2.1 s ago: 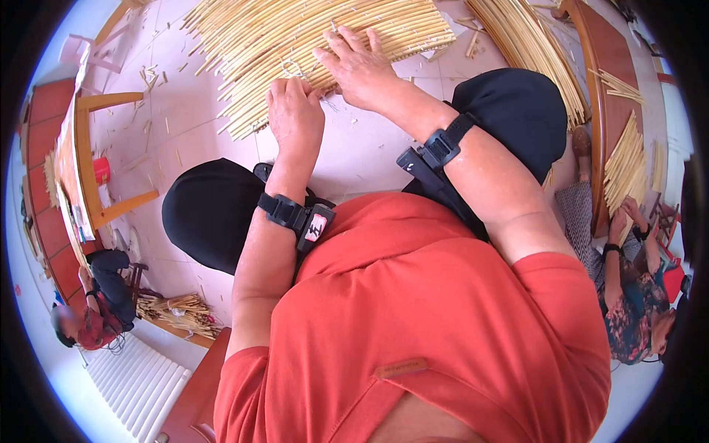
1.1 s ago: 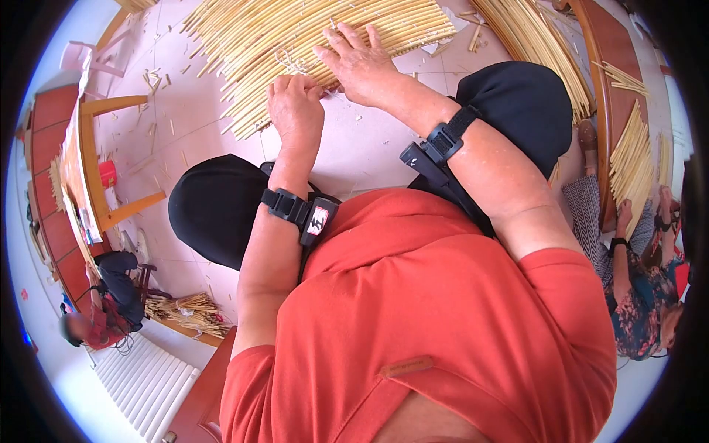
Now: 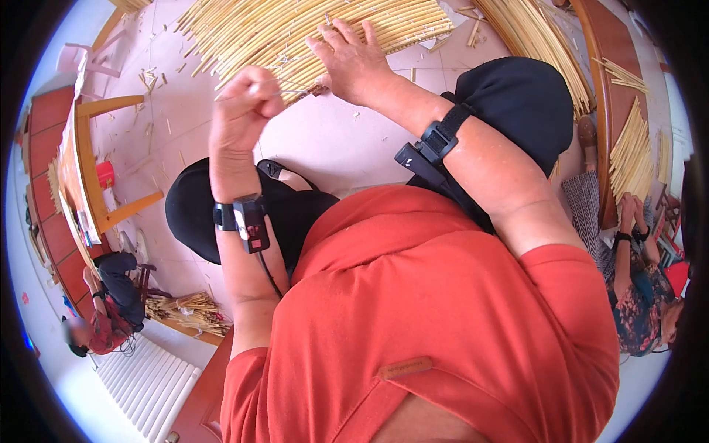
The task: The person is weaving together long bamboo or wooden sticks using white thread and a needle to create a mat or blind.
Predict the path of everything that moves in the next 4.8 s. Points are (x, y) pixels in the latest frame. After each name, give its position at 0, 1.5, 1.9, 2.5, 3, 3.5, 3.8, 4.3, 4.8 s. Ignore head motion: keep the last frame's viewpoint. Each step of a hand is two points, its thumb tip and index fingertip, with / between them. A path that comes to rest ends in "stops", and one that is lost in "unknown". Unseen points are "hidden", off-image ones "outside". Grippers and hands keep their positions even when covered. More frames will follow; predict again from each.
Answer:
woven bamboo stick mat: (294, 27) (296, 35) (278, 40) (260, 62) (273, 35) stops
white thread: (290, 80) (284, 85) (263, 91) (253, 85) (261, 87) (274, 55) (268, 59) (247, 74) (265, 71)
metal needle: hidden hidden hidden (241, 54) (207, 78) (244, 64) (258, 60) (275, 55) (280, 45)
left hand: (260, 88)/(260, 86) (319, 122)/(323, 138) (275, 100)/(290, 92) (298, 91)/(311, 99) (286, 92)/(296, 101) (188, 59)/(179, 40) (275, 107)/(288, 117) (223, 91)/(229, 101) (218, 60)/(231, 46)
right hand: (318, 80)/(312, 35) (283, 72)/(291, 81) (264, 67)/(272, 77) (237, 16)/(235, 31) (217, 83)/(223, 83) (291, 39)/(297, 39) (294, 73)/(311, 70) (279, 61)/(281, 66) (284, 40)/(285, 51)

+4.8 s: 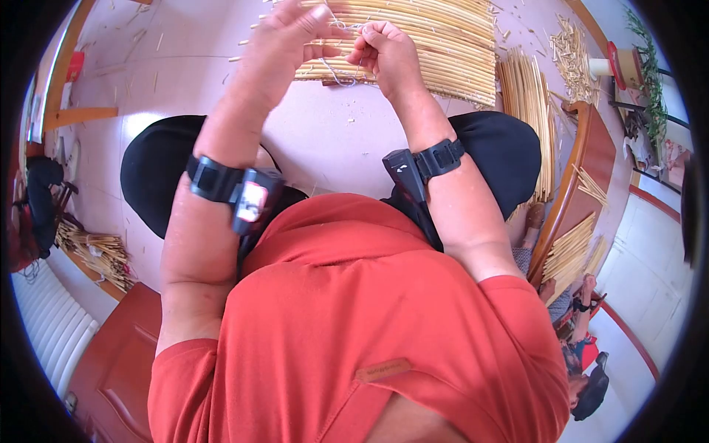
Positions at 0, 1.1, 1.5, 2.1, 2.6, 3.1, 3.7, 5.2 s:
woven bamboo stick mat: (399, 18) (412, 35) (352, 35) (382, 30) (380, 21) (375, 21) (412, 14) (412, 14)
white thread: (341, 44) (322, 43) (329, 39) (343, 35) (336, 37) (337, 42) (358, 23) (426, 65)
metal needle: (361, 28) hidden hidden (350, 68) hidden hidden hidden (441, 46)
left hand: (325, 3)/outside (340, 68)/(346, 67) (336, 61)/(345, 63) (334, 68)/(348, 74) (339, 67)/(351, 69) (348, 67)/(354, 64) (327, 29)/(324, 37) (434, 45)/(431, 43)
right hand: (367, 26)/(361, 36) (367, 13)/(371, 28) (386, 3)/(387, 13) (354, 65)/(374, 71) (352, 52)/(352, 54) (358, 36)/(356, 34) (434, 43)/(431, 31) (450, 45)/(443, 48)

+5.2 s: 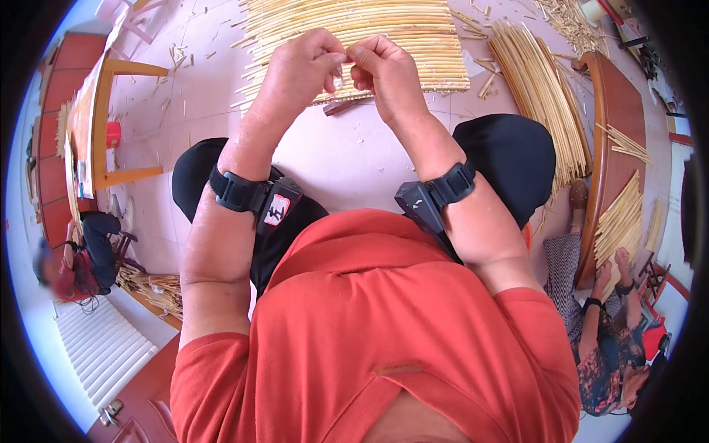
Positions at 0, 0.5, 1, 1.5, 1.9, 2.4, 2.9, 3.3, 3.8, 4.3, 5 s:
woven bamboo stick mat: (352, 24) (344, 33) outside outside outside (325, 43) (326, 57) (329, 52) (329, 58) (318, 63) (320, 63)
white thread: (341, 75) (315, 69) outside outside outside (279, 104) (247, 150) (242, 110) (311, 103) (308, 115) (311, 118)
metal needle: (347, 53) (387, 20) (320, 135) (278, 164) (279, 157) (296, 64) (306, 77) (312, 83) (317, 90) hidden hidden
left hand: (340, 55)/(339, 55) (297, 108)/(299, 72) (181, 64)/(179, 41) unknown
right hand: (352, 48)/(350, 53) (386, 28)/(380, 38) (347, 79)/(344, 64) (292, 136)/(290, 118) (279, 148)/(282, 132) (314, 86)/(318, 88) (252, 281)/(248, 272) (240, 276)/(236, 273) (321, 80)/(322, 80) (301, 94)/(302, 96) (305, 96)/(305, 97)

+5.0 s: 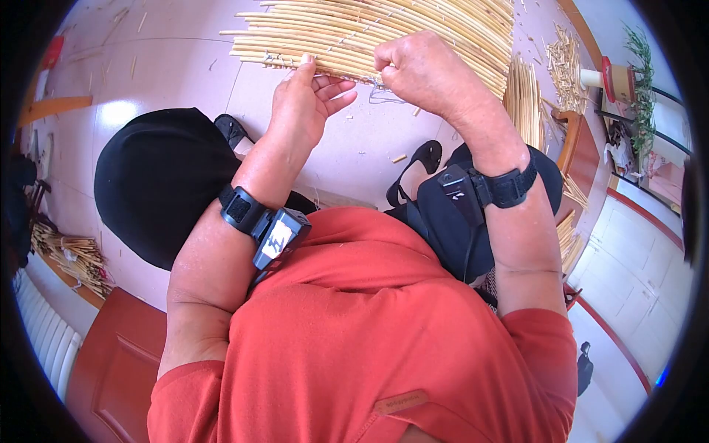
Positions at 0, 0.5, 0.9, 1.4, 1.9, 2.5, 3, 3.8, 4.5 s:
woven bamboo stick mat: (377, 24) (368, 16) (368, 13) (371, 10) (377, 12) (381, 13) (384, 15) (380, 8) (387, 10)
white thread: (383, 95) (382, 97) (375, 100) (378, 101) (371, 105) (376, 109) stops
right hand: (392, 66)/(384, 67) (381, 60)/(376, 58) (378, 61)/(371, 57) (381, 59)/(375, 56) (376, 67)/(373, 63) (376, 69)/(374, 64) (374, 73)/(371, 68) (368, 66)/(363, 61) (374, 76)/(370, 72)

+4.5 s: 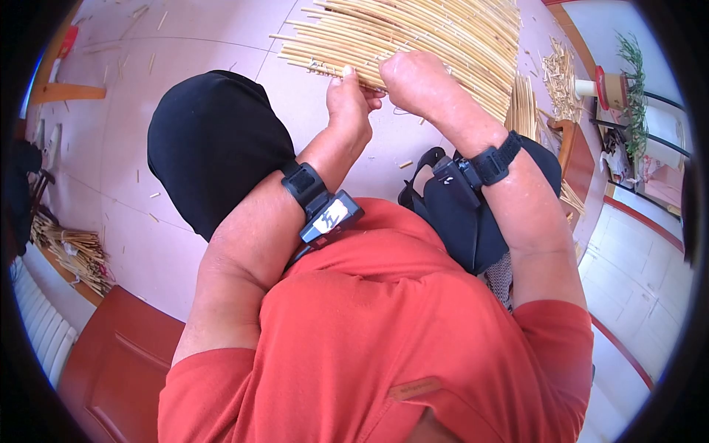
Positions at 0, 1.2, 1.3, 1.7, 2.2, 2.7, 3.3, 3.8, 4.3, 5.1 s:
woven bamboo stick mat: (410, 27) (416, 35) (416, 33) (428, 24) (611, 26) (652, 78) (560, 20) (433, 16) (449, 17) (437, 25)
white thread: (399, 112) (444, 79) (444, 79) (415, 99) (637, 124) (676, 213) (636, 143) (505, 107) (564, 129) (564, 129)
left hand: (346, 68)/(362, 72) (353, 70)/(366, 72) (351, 69)/(365, 71) (360, 50)/(375, 60) (388, 49)/(390, 52) (393, 63)/(395, 63) (461, 123)/(467, 105) (309, 62)/(310, 46) (394, 69)/(405, 32) (361, 64)/(373, 76)
right hand: (399, 82)/(395, 78) (381, 92)/(388, 76) (380, 93)/(386, 76) (433, 88)/(424, 38) (624, 96)/(636, 78) (664, 166)/(668, 148) (586, 92)/(590, 77) (425, 102)/(420, 94) (460, 123)/(459, 119) (465, 92)/(453, 88)

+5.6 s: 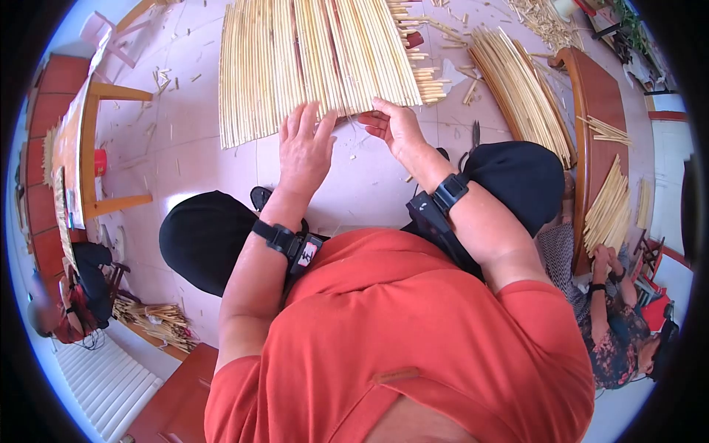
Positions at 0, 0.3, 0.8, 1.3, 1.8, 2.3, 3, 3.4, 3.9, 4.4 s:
woven bamboo stick mat: (316, 55) (310, 30) hidden (302, 110) (334, 99) (327, 110) stops
white thread: (299, 112) (299, 112) (299, 112) (310, 230) (312, 108) (318, 114) (313, 111) (315, 109) (317, 112) (317, 117)
metal needle: hidden hidden hidden (282, 116) (315, 114) (325, 116) stops
left hand: (334, 134)/(332, 110) (270, 88)/(268, 66) unknown
right hand: (376, 96)/(366, 101) (350, 94)/(339, 86) (300, 140)/(288, 143) (308, 117)/(293, 114) (323, 123)/(325, 130) (333, 123)/(337, 126) (339, 129)/(343, 128) (341, 129)/(341, 131) (330, 120)/(324, 127) (333, 125)/(330, 121)

